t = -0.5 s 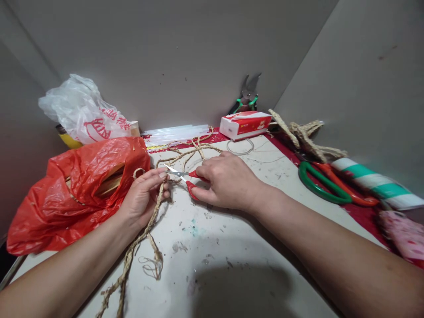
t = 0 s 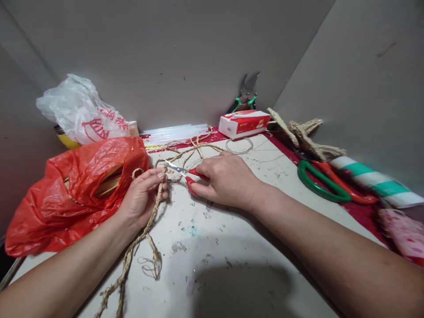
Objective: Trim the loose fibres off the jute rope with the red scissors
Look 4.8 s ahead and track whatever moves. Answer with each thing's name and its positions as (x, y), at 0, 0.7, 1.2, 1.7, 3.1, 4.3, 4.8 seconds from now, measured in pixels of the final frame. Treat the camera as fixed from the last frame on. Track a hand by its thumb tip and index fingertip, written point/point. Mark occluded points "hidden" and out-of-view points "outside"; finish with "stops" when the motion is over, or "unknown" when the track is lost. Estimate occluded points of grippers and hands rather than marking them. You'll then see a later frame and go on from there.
small red-handled scissors: (186, 174) (187, 171) (187, 175) (189, 170) (197, 159) (186, 176) (186, 178)
twisted jute rope: (158, 197) (157, 196) (155, 197) (158, 195) (168, 203) (156, 207) (156, 208)
left hand: (165, 175)/(165, 172) (166, 176)/(165, 173) (166, 177)/(165, 171) (168, 180)/(166, 171) (181, 184)/(187, 188) (166, 173)/(164, 174) (168, 172)/(164, 173)
right hand: (191, 183)/(201, 182) (192, 179)/(202, 182) (191, 180)/(200, 183) (192, 175)/(202, 182) (189, 174)/(194, 179) (192, 185)/(196, 176) (189, 186)/(199, 183)

